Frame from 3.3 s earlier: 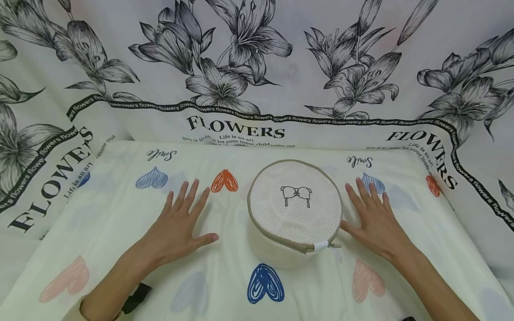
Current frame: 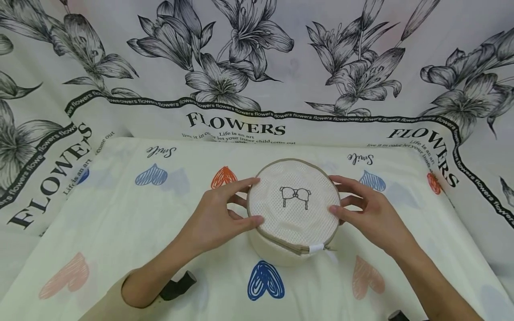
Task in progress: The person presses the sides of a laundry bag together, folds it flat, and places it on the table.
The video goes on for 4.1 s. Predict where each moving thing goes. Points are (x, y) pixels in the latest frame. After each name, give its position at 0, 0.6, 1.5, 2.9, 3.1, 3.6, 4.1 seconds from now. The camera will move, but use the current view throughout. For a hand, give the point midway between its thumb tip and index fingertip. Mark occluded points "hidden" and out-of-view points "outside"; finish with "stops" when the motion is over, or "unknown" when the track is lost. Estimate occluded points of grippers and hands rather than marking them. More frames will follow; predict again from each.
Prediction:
round white mesh laundry bag: (293, 209) (291, 211) (290, 214) (289, 217) (289, 218) (289, 220) (288, 223)
right hand: (326, 195) (324, 200) (322, 206) (315, 214) (314, 216) (312, 219) (310, 221)

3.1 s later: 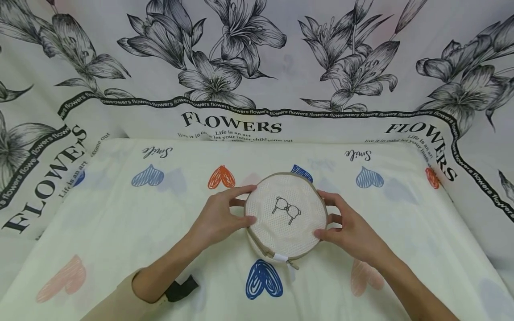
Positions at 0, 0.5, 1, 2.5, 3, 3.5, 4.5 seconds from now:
round white mesh laundry bag: (286, 217) (285, 218) (285, 221) (283, 227) stops
left hand: (250, 205) (251, 206) (253, 207) (270, 226) unknown
right hand: (310, 214) (308, 217) (307, 219) (286, 231) stops

